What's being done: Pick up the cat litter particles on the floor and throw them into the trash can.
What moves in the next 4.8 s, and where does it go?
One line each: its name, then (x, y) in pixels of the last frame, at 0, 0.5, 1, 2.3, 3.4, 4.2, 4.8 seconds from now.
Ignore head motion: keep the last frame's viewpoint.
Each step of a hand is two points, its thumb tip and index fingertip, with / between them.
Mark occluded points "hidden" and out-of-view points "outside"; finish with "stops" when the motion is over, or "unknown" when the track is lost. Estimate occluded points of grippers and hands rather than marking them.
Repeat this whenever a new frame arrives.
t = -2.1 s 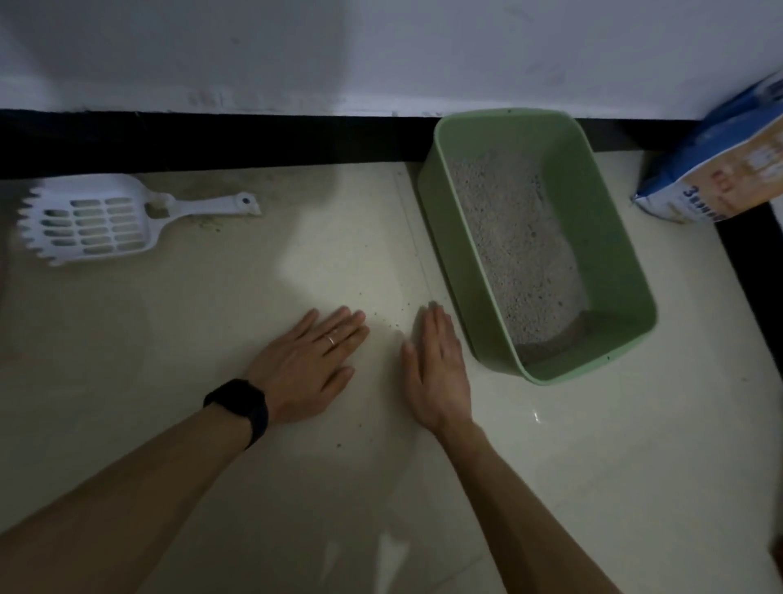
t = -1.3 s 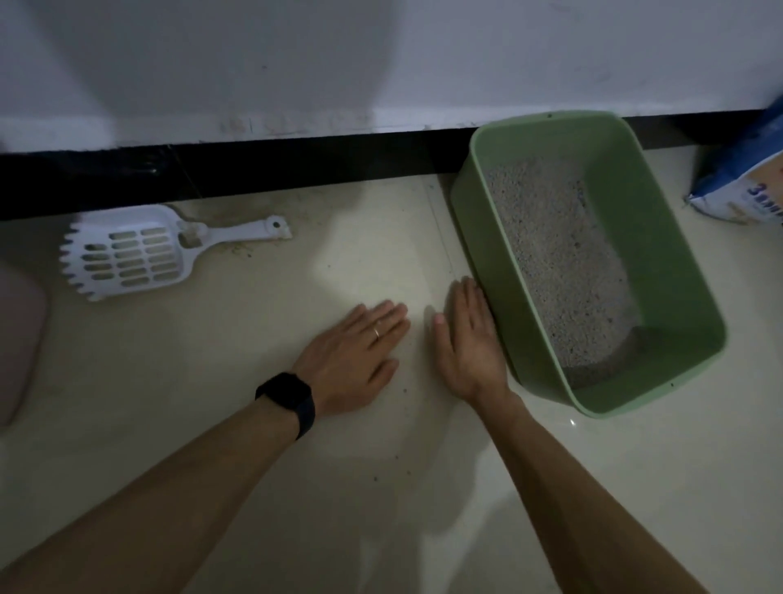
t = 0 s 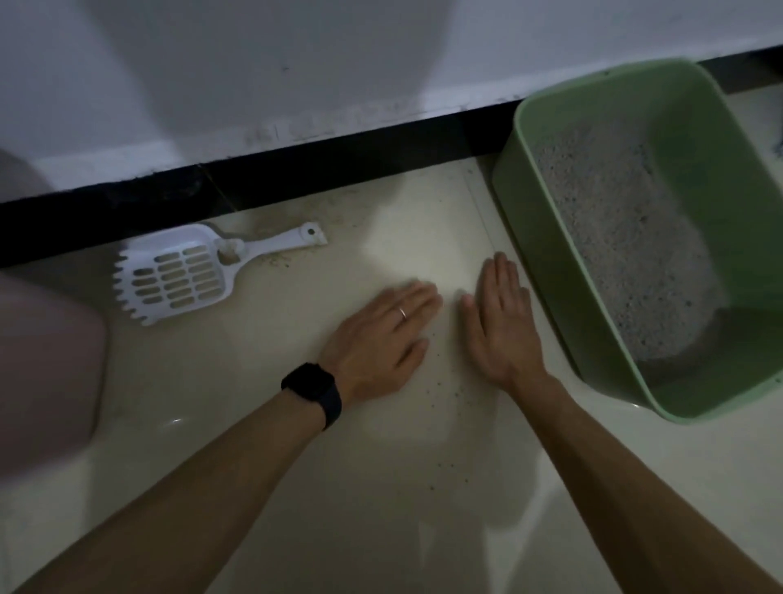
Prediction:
cat litter particles: (445, 394) (441, 381) (453, 393) (461, 401) (440, 445) (457, 420) (448, 439)
left hand: (423, 338)/(431, 296) (453, 237)/(453, 195) (428, 343)/(445, 324) (447, 364)/(447, 315) (427, 438)/(422, 381) (440, 432)/(425, 371) (399, 465)/(390, 399)
right hand: (468, 295)/(490, 261) (459, 366)/(457, 322) (478, 279)/(487, 254) (517, 390)/(513, 351) (451, 388)/(447, 344) (518, 383)/(536, 344) (477, 421)/(481, 368)

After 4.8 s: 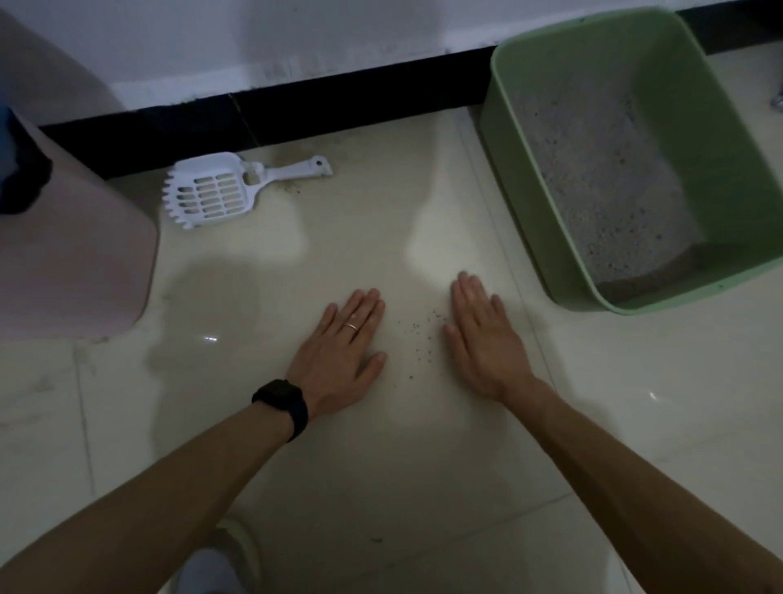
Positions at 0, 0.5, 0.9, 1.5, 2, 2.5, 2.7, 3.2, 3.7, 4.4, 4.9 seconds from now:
cat litter particles: (426, 336) (425, 340) (420, 355) (418, 357) (414, 371) (410, 363) (407, 357) (425, 377) (414, 373) (402, 374) (408, 371)
left hand: (382, 351)/(378, 299) (403, 379)/(407, 323) (388, 408)/(384, 323) (386, 346)/(390, 311) (418, 331)/(434, 288) (370, 354)/(378, 309) (372, 361)/(378, 311) (400, 405)/(416, 352) (397, 399)/(401, 327) (399, 379)/(398, 366) (389, 372)/(388, 374)
right hand: (451, 321)/(459, 281) (461, 318)/(468, 281) (458, 388)/(483, 343) (456, 350)/(490, 318) (472, 376)/(513, 344) (441, 342)/(455, 300) (421, 370)/(428, 325) (449, 398)/(471, 354) (418, 402)/(448, 341) (409, 372)/(410, 358) (425, 374)/(423, 366)

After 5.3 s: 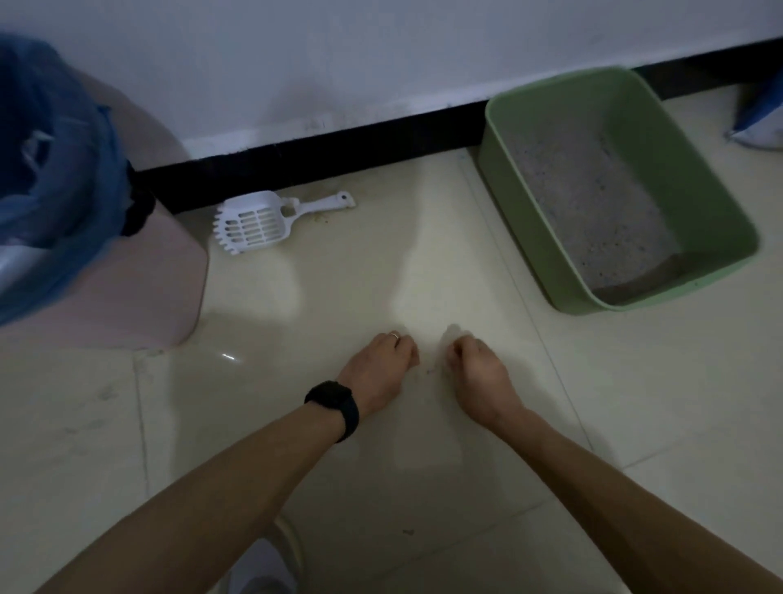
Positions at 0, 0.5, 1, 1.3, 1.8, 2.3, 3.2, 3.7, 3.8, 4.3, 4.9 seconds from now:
cat litter particles: (431, 358) hidden hidden hidden hidden (438, 374) stops
left hand: (405, 355)/(411, 356) outside outside outside (89, 106)/(74, 51) (418, 383)/(412, 351) (429, 373)/(425, 361) (427, 366)/(422, 368) (427, 368)/(418, 372) (394, 314)/(389, 322) outside
right hand: (454, 353)/(454, 356) outside/(55, 9) outside outside (163, 107)/(167, 97) (469, 392)/(471, 368) (441, 369)/(440, 361) (438, 365)/(437, 362) (438, 364)/(438, 363) (451, 325)/(451, 335) (9, 106)/(4, 127)

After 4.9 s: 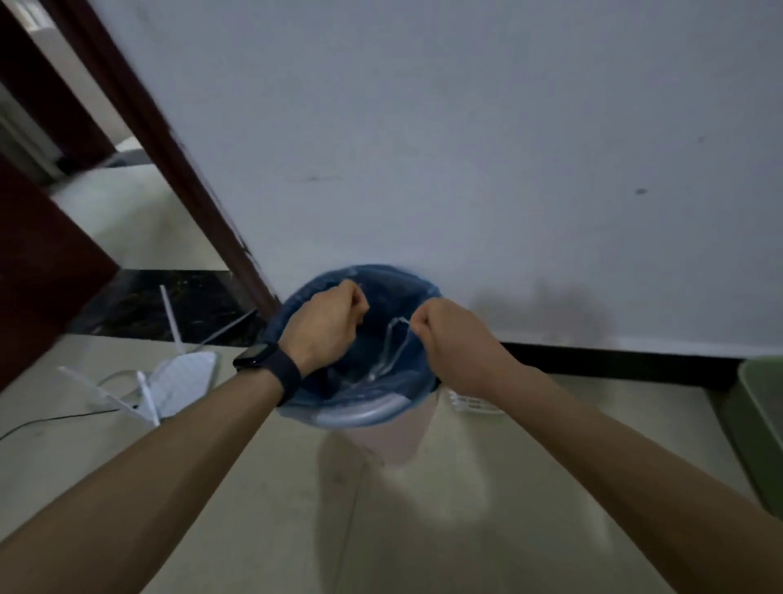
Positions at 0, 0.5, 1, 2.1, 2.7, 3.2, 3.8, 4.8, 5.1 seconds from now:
left hand: (356, 302)/(357, 312) (366, 331)/(359, 327) (587, 474)/(603, 448) outside outside (592, 566)/(582, 567) (436, 307)/(437, 310) (532, 387)/(543, 370) outside/(618, 546)
right hand: (435, 334)/(437, 348) (425, 329)/(402, 330) (652, 516)/(642, 504) outside outside outside (460, 322)/(460, 329) (588, 431)/(578, 422) outside

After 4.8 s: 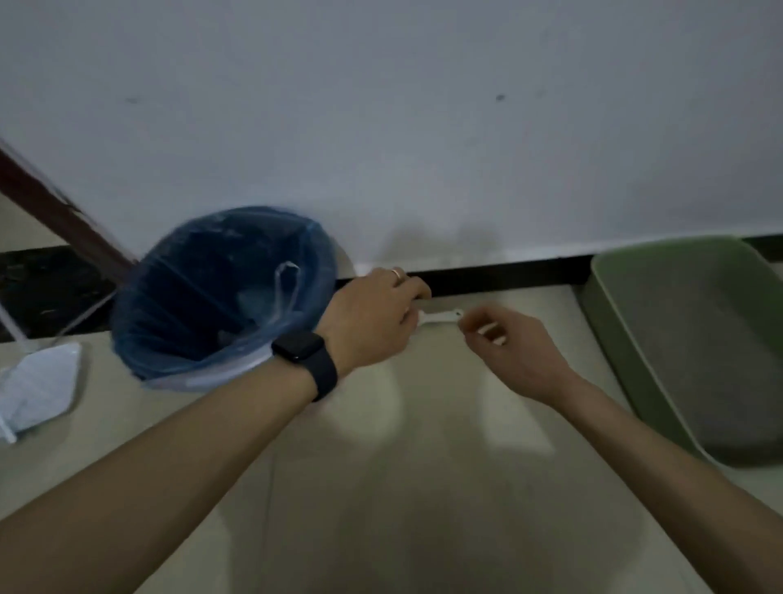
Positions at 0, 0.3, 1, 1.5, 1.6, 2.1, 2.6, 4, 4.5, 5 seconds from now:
left hand: (416, 304)/(426, 287) (510, 464)/(509, 426) (510, 485)/(514, 476) (518, 493)/(512, 490) (520, 493)/(512, 491) (515, 493)/(504, 492) (475, 401)/(462, 401) (408, 351)/(424, 329) (536, 529)/(510, 472) (529, 498)/(522, 489)
right hand: (470, 335)/(461, 329) (578, 500)/(568, 476) (532, 486)/(523, 460) (534, 489)/(529, 478) (532, 487)/(529, 479) (535, 486)/(536, 489) (514, 413)/(516, 423) (481, 372)/(476, 369) (553, 536)/(554, 492) (538, 491)/(536, 482)

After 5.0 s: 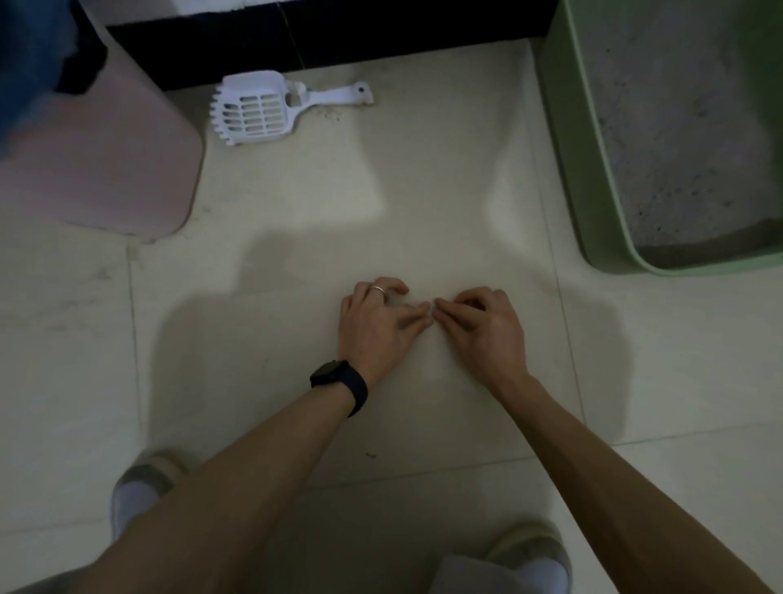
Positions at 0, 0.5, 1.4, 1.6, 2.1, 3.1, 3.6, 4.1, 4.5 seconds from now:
left hand: (430, 318)/(425, 309) (424, 312)/(416, 317) outside outside outside (413, 322)/(410, 313) (415, 311)/(406, 313) (387, 252)/(379, 254) outside

